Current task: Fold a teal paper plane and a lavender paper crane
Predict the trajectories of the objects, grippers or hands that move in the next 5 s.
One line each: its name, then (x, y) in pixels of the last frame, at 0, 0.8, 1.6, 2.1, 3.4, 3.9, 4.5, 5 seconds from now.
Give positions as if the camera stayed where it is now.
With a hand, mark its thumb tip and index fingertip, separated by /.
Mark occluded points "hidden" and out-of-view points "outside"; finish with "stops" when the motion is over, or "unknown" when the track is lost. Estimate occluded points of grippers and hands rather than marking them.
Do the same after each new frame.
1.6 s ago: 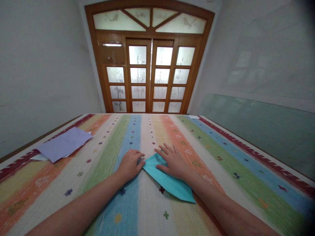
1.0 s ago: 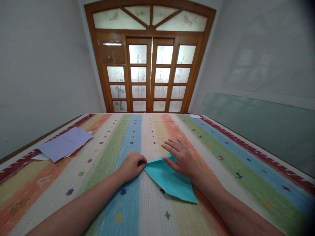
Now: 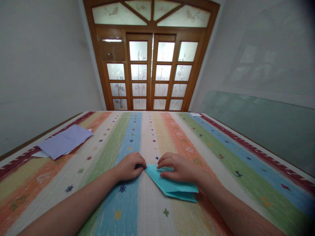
teal paper plane: (171, 186) (170, 187) (161, 173) (159, 175) (161, 172) (163, 176) (160, 160) (160, 160)
left hand: (143, 168)/(148, 170) (147, 173)/(149, 171) (149, 177)/(148, 175) (143, 175)/(139, 176) (147, 171)/(148, 168) (145, 170)/(145, 170) (144, 167)/(145, 168) (149, 176)/(148, 172)
right hand: (162, 175)/(157, 171) (159, 175)/(153, 158) (159, 176)/(152, 168) (159, 179)/(155, 180) (159, 181)/(155, 166) (160, 167)/(159, 169) (157, 180)/(150, 170) (159, 180)/(151, 168)

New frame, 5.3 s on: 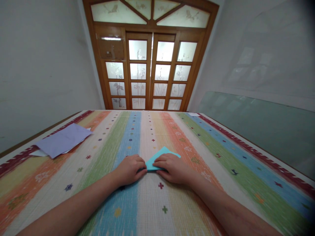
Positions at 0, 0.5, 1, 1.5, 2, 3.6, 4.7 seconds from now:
teal paper plane: (157, 158) (156, 161) (157, 169) (158, 169) stops
left hand: (147, 171)/(147, 171) (147, 171)/(147, 173) (145, 173)/(150, 172) (145, 173)/(147, 173) (143, 174)/(144, 176) (136, 177)/(137, 181) (147, 179)/(156, 174)
right hand: (158, 173)/(153, 169) (159, 170)/(160, 173) (163, 169)/(158, 166) (161, 164)/(162, 166) (158, 161)/(158, 161) (158, 162)/(159, 162) (159, 160)/(159, 159)

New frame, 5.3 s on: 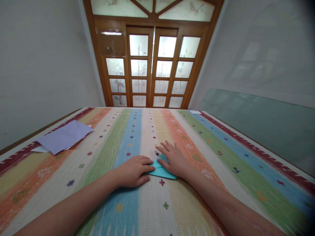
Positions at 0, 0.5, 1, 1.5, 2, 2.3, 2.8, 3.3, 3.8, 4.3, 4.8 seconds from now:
teal paper plane: (160, 168) (161, 167) (166, 166) (167, 165) (164, 170) (162, 171) (160, 171) (159, 170) (159, 168) (157, 169) (156, 166)
left hand: (150, 180)/(157, 171) (151, 180)/(157, 171) (150, 180)/(157, 172) (150, 180)/(157, 171) (151, 180)/(158, 172) (150, 180)/(158, 172) (146, 177)/(142, 179) (142, 170)/(135, 173) (149, 169)/(148, 165) (148, 168)/(149, 167) (147, 164)/(147, 165)
right hand: (159, 160)/(156, 149) (162, 165)/(156, 147) (181, 163)/(173, 142) (191, 160)/(180, 142) (160, 164)/(156, 164) (157, 169)/(153, 169) (157, 169)/(153, 169) (157, 169)/(154, 168) (158, 168)/(153, 158) (158, 167)/(153, 158) (158, 163)/(153, 154)

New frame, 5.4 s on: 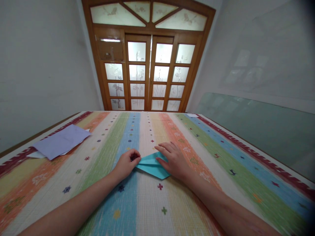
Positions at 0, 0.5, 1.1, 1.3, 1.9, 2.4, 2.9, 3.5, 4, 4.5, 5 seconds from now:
teal paper plane: (154, 166) (156, 153) (154, 162) (153, 164) (155, 166) (153, 165) (151, 170) (148, 170) stops
left hand: (140, 158)/(140, 159) (142, 166)/(147, 166) (146, 173)/(147, 174) (146, 174)/(150, 175) (147, 172)/(151, 178) (144, 169)/(145, 161) (142, 167)/(144, 167) (142, 172)/(144, 173) (139, 168)/(139, 169) (135, 168)/(133, 172) (130, 165)/(128, 171)
right hand: (159, 157)/(155, 148) (161, 156)/(159, 157) (156, 175)/(160, 171) (156, 166)/(156, 166) (157, 159)/(154, 150) (156, 161)/(153, 151) (154, 167)/(150, 164) (152, 175)/(149, 173) stops

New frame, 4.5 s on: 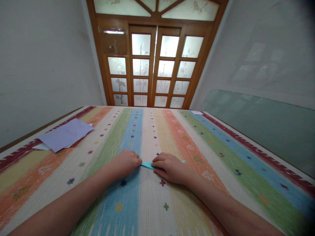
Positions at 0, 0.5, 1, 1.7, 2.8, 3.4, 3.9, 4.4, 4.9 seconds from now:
teal paper plane: (150, 165) (150, 165) (150, 165) (151, 165) (153, 166) (154, 166) (155, 167) (156, 164) (160, 162)
right hand: (155, 171)/(152, 169) (155, 172)/(152, 170) (155, 172)/(152, 170) (155, 171)/(152, 171) (157, 170)/(152, 167) (158, 169)/(157, 173) (158, 169)/(152, 169) (159, 170)/(151, 165) (168, 154)/(166, 153)

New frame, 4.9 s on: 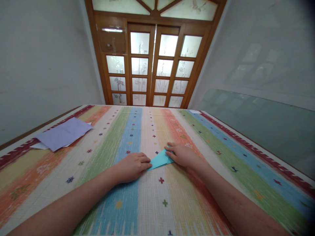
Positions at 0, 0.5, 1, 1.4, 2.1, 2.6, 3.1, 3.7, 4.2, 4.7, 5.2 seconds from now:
teal paper plane: (159, 160) (159, 160) (159, 160) (159, 160) (159, 160) (155, 149) (155, 149) (156, 147) (137, 178) (141, 184) (143, 187)
left hand: (148, 169)/(154, 168) (146, 168)/(155, 164) (137, 171)/(141, 175) (127, 175)/(134, 180) (148, 169)/(153, 161) (140, 151)/(142, 146) unknown
right hand: (167, 153)/(165, 151) (164, 156)/(168, 149) (165, 156)/(168, 149) (165, 156)/(168, 150) (167, 146)/(165, 141) (166, 152)/(164, 145) (169, 148)/(163, 142) (166, 150)/(163, 150) (164, 144)/(161, 151) (151, 166)/(150, 162) (154, 166)/(156, 167)

